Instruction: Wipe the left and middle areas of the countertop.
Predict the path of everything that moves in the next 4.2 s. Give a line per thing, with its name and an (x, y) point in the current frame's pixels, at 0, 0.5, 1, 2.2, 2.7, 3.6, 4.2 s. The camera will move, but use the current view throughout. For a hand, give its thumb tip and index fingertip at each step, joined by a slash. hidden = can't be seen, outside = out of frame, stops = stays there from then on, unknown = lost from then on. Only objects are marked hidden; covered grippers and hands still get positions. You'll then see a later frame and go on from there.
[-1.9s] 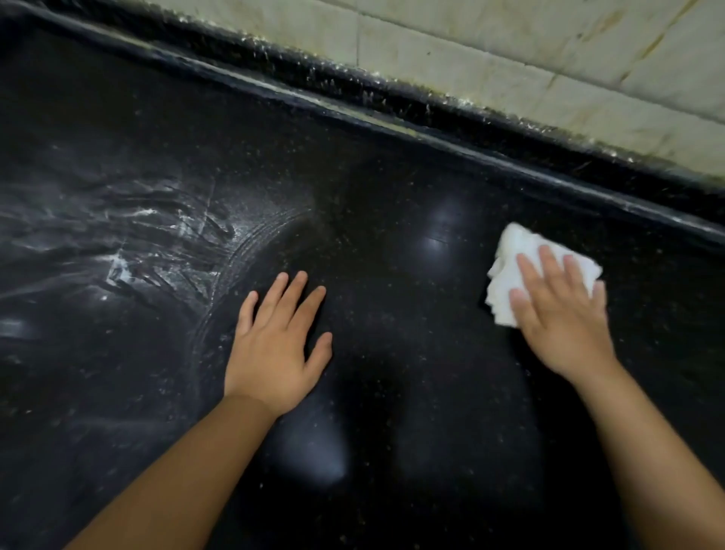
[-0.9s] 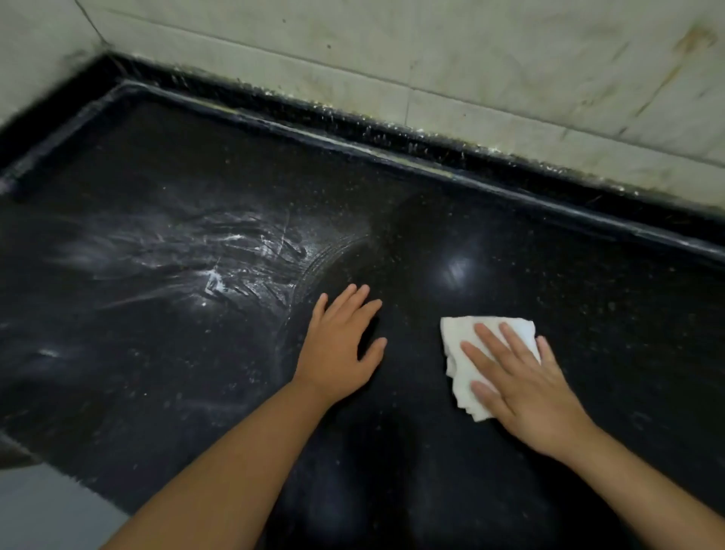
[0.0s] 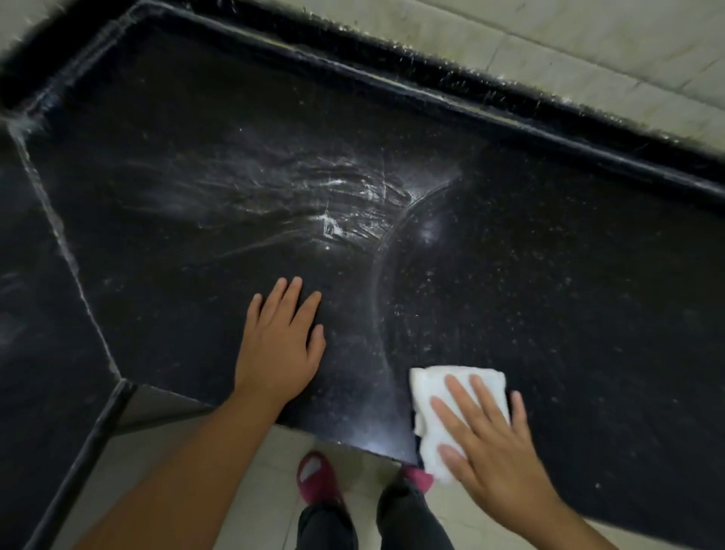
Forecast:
folded white cloth: (459, 417) (390, 342) (493, 299) (413, 436) (424, 335) (403, 233) (490, 244)
left hand: (316, 326)/(307, 307) (316, 324)/(312, 285) (322, 324)/(314, 287) (322, 318)/(318, 282) (323, 315)/(319, 272) (234, 312)/(224, 277) (234, 319)/(228, 300)
right hand: (441, 435)/(426, 396) (364, 343)/(370, 322) (464, 299)/(482, 271) (400, 437)/(404, 388) (399, 345)/(408, 300) (376, 241)/(393, 209) (463, 250)/(480, 225)

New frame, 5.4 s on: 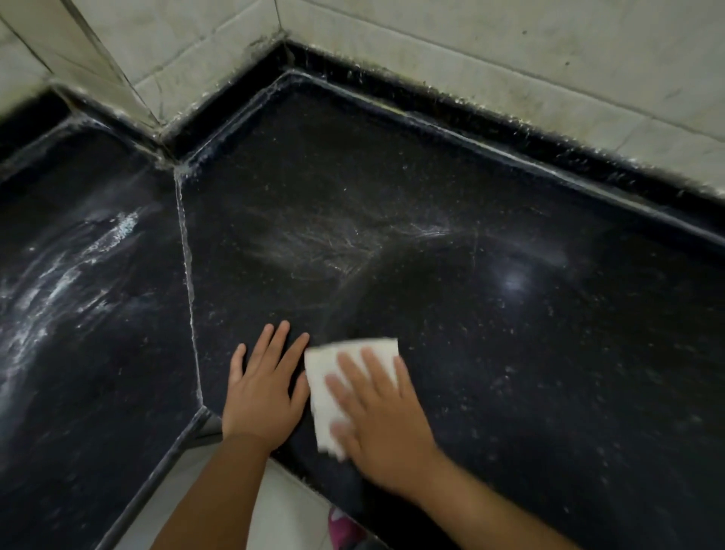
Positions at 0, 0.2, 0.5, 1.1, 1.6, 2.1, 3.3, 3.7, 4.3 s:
folded white cloth: (352, 392) (492, 454) (499, 318) (594, 427) (308, 423) (512, 434) (381, 439) (620, 519) (608, 256)
left hand: (302, 368)/(298, 340) (306, 367)/(301, 332) (305, 372)/(302, 327) (308, 362)/(304, 324) (249, 365)/(263, 333) (285, 380)/(297, 352) (289, 372)/(298, 338) (324, 378)/(321, 357) (454, 335)/(426, 325)
right hand: (343, 419)/(341, 379) (473, 466)/(459, 412) (466, 324)/(479, 288) (559, 422)/(582, 391) (278, 439)/(295, 415) (477, 419)/(519, 401) (339, 439)/(371, 398) (583, 507)/(613, 471) (574, 252)/(597, 235)

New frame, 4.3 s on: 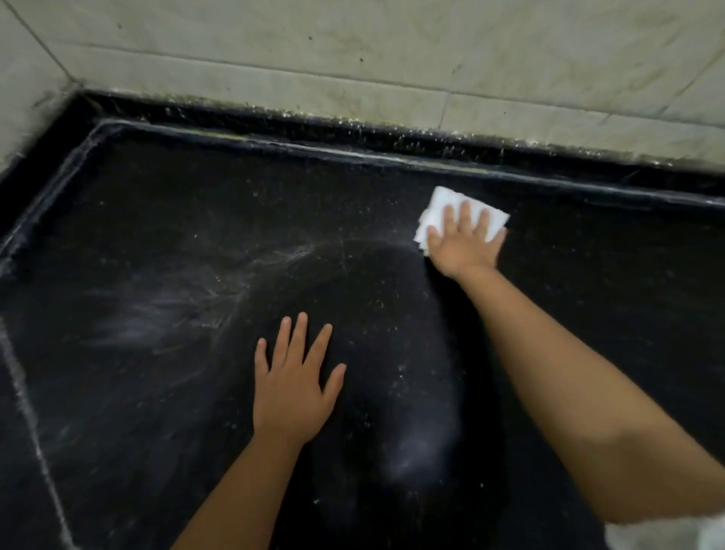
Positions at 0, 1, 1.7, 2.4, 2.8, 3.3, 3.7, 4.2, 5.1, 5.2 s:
folded white cloth: (460, 223) (410, 215) (495, 203) (476, 284) (417, 183) (442, 331) (443, 235) (514, 374) (504, 419) (575, 390)
left hand: (338, 352)/(320, 345) (339, 348)/(320, 334) (338, 347)/(319, 329) (337, 346)/(319, 326) (336, 348)/(320, 328) (334, 347)/(317, 333) (337, 347)/(318, 332) (343, 354)/(321, 322) (348, 362)/(321, 320) (348, 360)/(320, 319)
right hand: (430, 229)/(448, 206) (387, 223)/(391, 198) (469, 213)/(479, 190) (463, 292)/(455, 286) (390, 189)/(406, 168) (432, 344)/(424, 330) (419, 247)/(424, 218) (498, 388)/(489, 356) (495, 439)/(471, 396) (551, 400)/(537, 357)

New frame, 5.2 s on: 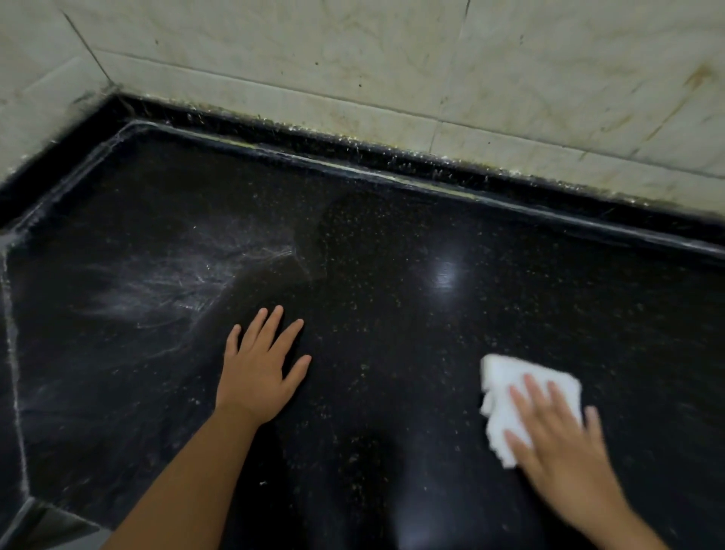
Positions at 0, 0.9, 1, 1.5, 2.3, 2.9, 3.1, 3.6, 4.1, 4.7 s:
folded white cloth: (530, 408) (321, 442) (344, 452) (148, 410) (130, 407) (386, 425) (316, 485) (78, 446) (246, 548) (273, 434)
left hand: (311, 351)/(296, 315) (135, 404)/(142, 377) (92, 426)/(107, 398) (59, 433)/(79, 405) (64, 428)/(69, 392) (55, 429)/(56, 383) (65, 430)/(74, 384) outside/(4, 423) (11, 444)/(13, 401) (11, 448)/(11, 405)
right hand: (504, 415)/(499, 374) (300, 465)/(315, 439) (313, 466)/(346, 427) (91, 429)/(151, 397) (72, 445)/(134, 375) (353, 442)/(382, 397) (256, 507)/(321, 440) (26, 480)/(67, 417) outside/(250, 523) (239, 449)/(263, 400)

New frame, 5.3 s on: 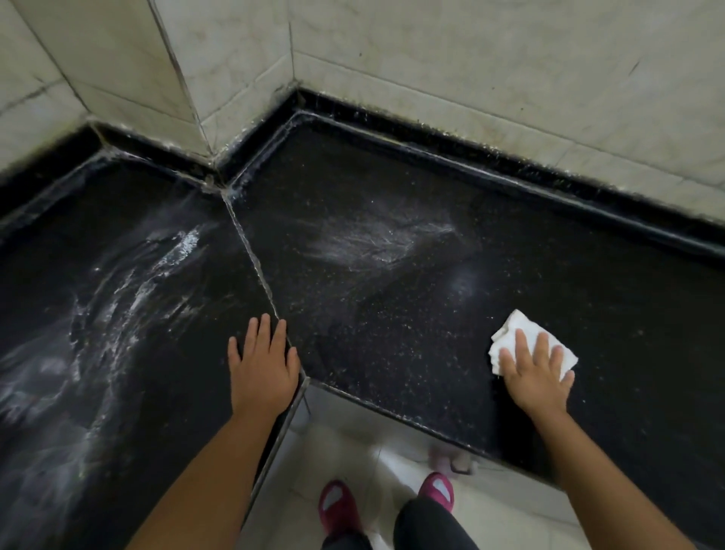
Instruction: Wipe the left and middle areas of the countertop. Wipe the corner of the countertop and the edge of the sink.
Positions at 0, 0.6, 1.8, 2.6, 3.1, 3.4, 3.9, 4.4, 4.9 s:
folded white cloth: (530, 348) (354, 378) (427, 233) (390, 230) (477, 289) (398, 221) (441, 285) (322, 254) (412, 219)
left hand: (289, 339)/(276, 308) (289, 342)/(278, 333) (286, 337)/(273, 325) (285, 342)/(273, 326) (287, 343)/(273, 328) (286, 343)/(274, 328) (285, 329)/(276, 329) (286, 326)/(275, 323) (285, 328)/(275, 321)
right hand: (505, 351)/(519, 328) (345, 391)/(339, 383) (404, 243)/(414, 223) (375, 239)/(377, 221) (461, 299)/(456, 287) (383, 232)/(384, 215) (425, 294)/(421, 290) (309, 264)/(303, 245) (397, 225)/(400, 208)

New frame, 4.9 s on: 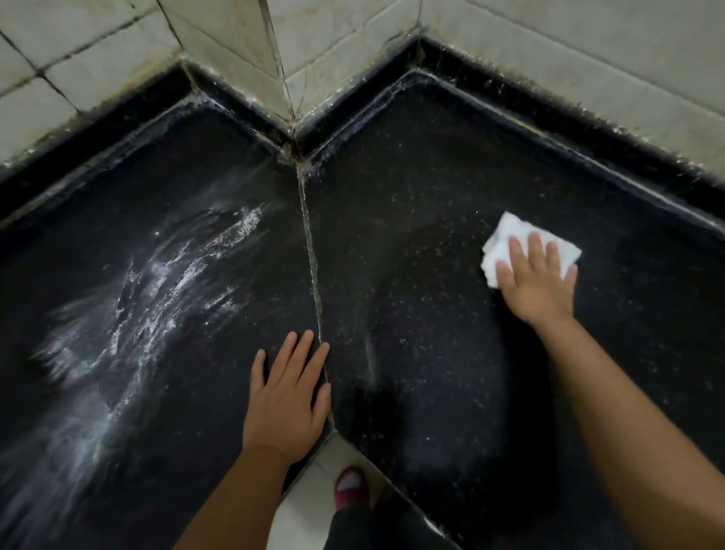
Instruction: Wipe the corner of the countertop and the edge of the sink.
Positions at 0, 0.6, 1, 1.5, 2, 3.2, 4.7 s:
folded white cloth: (528, 253) (530, 338) (409, 228) (506, 256) (435, 406) (643, 508) (424, 360)
left hand: (324, 367)/(319, 345) (326, 368)/(319, 343) (326, 370)/(318, 343) (323, 378)/(321, 342) (323, 377)/(321, 340) (318, 376)/(321, 333) (381, 370)/(369, 322)
right hand: (505, 258)/(516, 232) (497, 350)/(499, 336) (385, 239)/(392, 209) (481, 267)/(490, 239) (428, 421)/(413, 398) (582, 493)/(629, 469) (406, 380)/(406, 351)

